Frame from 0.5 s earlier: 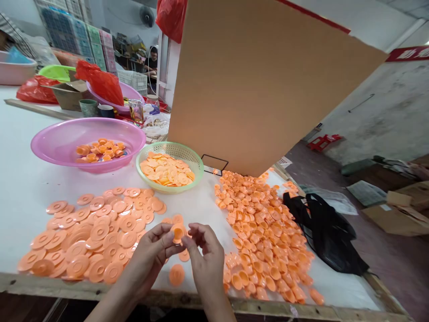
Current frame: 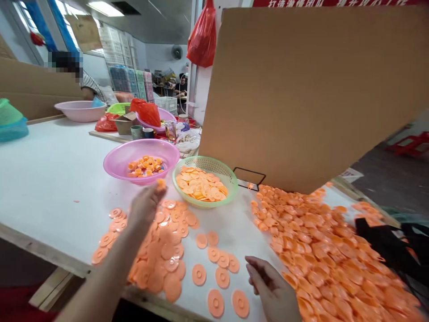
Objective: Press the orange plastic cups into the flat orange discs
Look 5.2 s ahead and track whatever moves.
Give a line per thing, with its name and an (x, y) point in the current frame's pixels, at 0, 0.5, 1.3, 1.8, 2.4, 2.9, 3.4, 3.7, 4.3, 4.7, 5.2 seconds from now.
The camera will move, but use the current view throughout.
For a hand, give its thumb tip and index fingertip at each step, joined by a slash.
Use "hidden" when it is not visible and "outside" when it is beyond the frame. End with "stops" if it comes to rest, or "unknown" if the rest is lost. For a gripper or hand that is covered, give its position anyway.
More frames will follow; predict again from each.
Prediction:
flat orange disc: (233, 264) (233, 264) (245, 266) (246, 271) (238, 268) (243, 271) (247, 288) (244, 267) (231, 266) (236, 274) (183, 207)
orange plastic cup: hidden hidden (262, 276) (250, 274) (240, 273) (244, 280) (250, 290) (248, 273) (234, 269) (237, 281) (179, 207)
right hand: (245, 263)/(244, 258) (299, 299)/(293, 298) (266, 285)/(259, 282) (252, 286)/(244, 276) (245, 290)/(238, 280) (250, 281)/(248, 270) (250, 288)/(248, 280) (243, 267)/(243, 268) (233, 264)/(231, 259) (234, 278)/(234, 276) (229, 266)/(226, 253)

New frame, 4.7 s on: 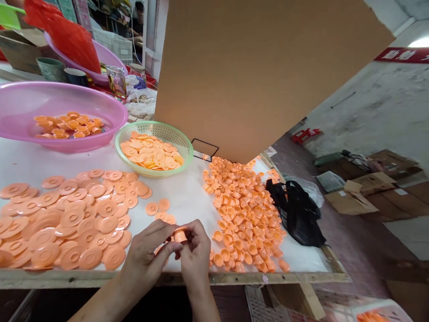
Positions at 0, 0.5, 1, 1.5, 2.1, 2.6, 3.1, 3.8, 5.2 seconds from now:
flat orange disc: (180, 231) (120, 174) (149, 212) (167, 243) (97, 154) hidden hidden hidden hidden
orange plastic cup: (180, 236) (114, 175) (146, 218) (167, 251) (97, 156) hidden hidden hidden hidden
flat orange disc: hidden (160, 217) (160, 217) (160, 217) (160, 217) (160, 217) (185, 223) (184, 229) hidden
orange plastic cup: hidden hidden hidden hidden hidden hidden (195, 227) (185, 234) hidden
left hand: (177, 241)/(185, 237) (115, 173)/(126, 172) (141, 214)/(146, 202) (162, 254)/(169, 241) (95, 155)/(90, 147) (160, 209)/(164, 208) (192, 218)/(183, 220) (187, 238)/(188, 225) (126, 184)/(125, 182)
right hand: (177, 234)/(178, 233) (172, 226)/(173, 215) (168, 231)/(171, 215) (168, 255)/(169, 247) (205, 228)/(205, 218) (220, 229)/(218, 226) (199, 219)/(197, 221) (188, 235)/(188, 225) (200, 243)/(194, 246)

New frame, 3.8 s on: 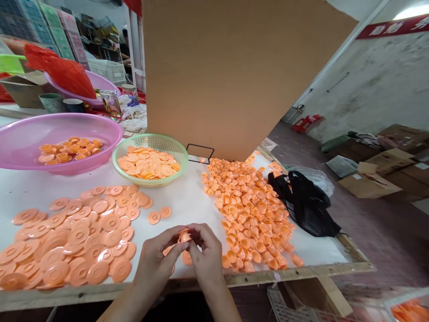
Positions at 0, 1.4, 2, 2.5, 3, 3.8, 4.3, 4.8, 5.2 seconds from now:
flat orange disc: (172, 230) (172, 230) (179, 235) (177, 235) (172, 244) hidden hidden hidden hidden
orange plastic cup: hidden (200, 251) (184, 238) (177, 240) (172, 247) hidden hidden hidden hidden
flat orange disc: (153, 217) (153, 217) (153, 217) (153, 217) (153, 217) (153, 217) (181, 226) (178, 234) (169, 240)
orange plastic cup: hidden hidden hidden hidden hidden (217, 225) (186, 230) (179, 237) (169, 243)
left hand: (187, 242)/(188, 230) (125, 197)/(124, 195) (179, 240)/(185, 234) (181, 241)/(180, 233) (175, 250)/(178, 244) (147, 204)/(150, 202) (185, 232)/(188, 229) (183, 241)/(186, 234) (177, 248)/(182, 247)
right hand: (189, 239)/(187, 230) (203, 247)/(198, 250) (187, 234)/(185, 237) (183, 243)/(179, 231) (174, 249)/(171, 245) (219, 220)/(215, 221) (188, 226)/(187, 228) (184, 241)/(180, 230) (176, 247)/(174, 242)

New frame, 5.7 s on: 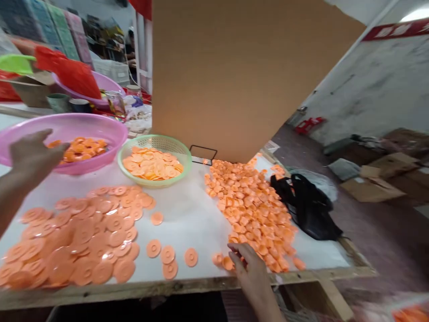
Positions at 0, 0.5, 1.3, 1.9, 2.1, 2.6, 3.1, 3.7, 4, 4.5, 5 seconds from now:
flat orange disc: (157, 218) (161, 217) (199, 247) (187, 241) (188, 243) (189, 252) (100, 178) hidden hidden hidden hidden
orange plastic cup: (228, 263) (226, 258) (201, 251) (189, 245) (190, 246) (190, 255) (100, 180) hidden hidden hidden hidden
flat orange disc: (191, 257) (191, 257) (191, 257) (191, 257) (191, 257) (191, 257) (191, 257) (193, 254) (193, 241) (189, 239) (191, 244)
orange plastic cup: (217, 259) (217, 259) (217, 259) (217, 259) (217, 259) (217, 259) (217, 259) (210, 263) (216, 246) (201, 241) (193, 247)
left hand: (74, 136)/(60, 129) (166, 216)/(165, 218) (202, 244)/(204, 246) (193, 246)/(196, 238) (193, 250)/(194, 239) (190, 261)/(194, 243) (112, 184)/(110, 177) (190, 257)/(194, 252) (196, 238)/(193, 236) (192, 236)/(193, 234) (198, 251)/(200, 245)
right hand: (234, 250)/(227, 246) (229, 251)/(224, 255) (206, 249)/(205, 252) (193, 242)/(194, 249) (192, 243)/(191, 243) (191, 254)/(188, 248) (200, 236)/(199, 226) (206, 267)/(204, 261) (220, 243)/(215, 238) (204, 238)/(200, 232) (199, 252)/(193, 245)

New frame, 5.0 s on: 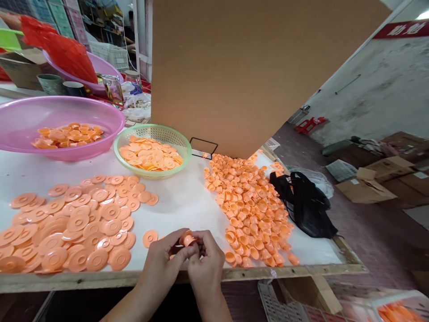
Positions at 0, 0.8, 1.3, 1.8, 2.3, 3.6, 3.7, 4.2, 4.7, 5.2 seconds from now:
flat orange disc: (187, 237) (175, 234) hidden hidden hidden hidden hidden hidden hidden hidden
orange plastic cup: (189, 241) (172, 237) hidden hidden hidden hidden hidden hidden hidden hidden
flat orange disc: (150, 238) (150, 238) (150, 238) (162, 224) (180, 240) (168, 239) (174, 235) (167, 240) hidden hidden
orange plastic cup: hidden hidden (228, 255) (224, 243) (196, 245) (171, 244) (175, 242) (168, 246) hidden hidden
flat orange disc: (164, 245) (164, 245) (164, 245) (164, 245) (164, 245) (164, 245) (164, 245) (164, 245) (164, 245) (166, 234)
left hand: (195, 245)/(197, 238) (176, 234)/(184, 226) (89, 153)/(89, 151) (167, 224)/(159, 226) (181, 232)/(187, 233) (171, 249)/(169, 230) (174, 253)/(173, 235) (169, 258)/(172, 256) (63, 133)/(55, 131) (169, 231)/(166, 232)
right hand: (195, 245)/(189, 239) (176, 237)/(176, 230) (231, 247)/(229, 245) (225, 245)/(221, 239) (203, 243)/(196, 243) (177, 243)/(168, 233) (178, 240)/(174, 234) (167, 244)/(164, 240) (229, 245)/(226, 239) (220, 248)/(219, 245)

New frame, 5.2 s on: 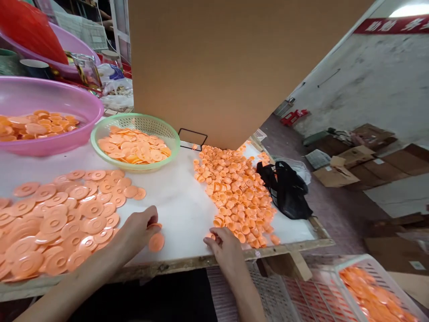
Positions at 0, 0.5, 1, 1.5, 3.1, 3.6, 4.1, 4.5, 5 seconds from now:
flat orange disc: (154, 228) (161, 230) (166, 234) (166, 238) hidden hidden hidden hidden hidden
orange plastic cup: (211, 237) (181, 227) (167, 238) (157, 242) hidden hidden hidden hidden hidden
flat orange disc: (156, 242) (156, 242) (156, 242) (156, 242) (156, 242) (157, 233) (161, 238) (160, 234) (160, 233)
orange plastic cup: hidden (213, 248) (213, 248) (213, 248) (213, 248) (198, 238) (156, 244) (160, 238) (150, 238)
left hand: (157, 225)/(154, 226) (160, 223)/(164, 224) (165, 228)/(171, 226) (170, 241)/(174, 230) unknown
right hand: (209, 237)/(208, 233) (180, 224)/(183, 219) (176, 233)/(171, 234) (172, 243)/(164, 232) (223, 234)/(219, 230) (200, 235)/(198, 237) (165, 237)/(165, 237) (168, 233)/(170, 233) (167, 237)/(164, 226)

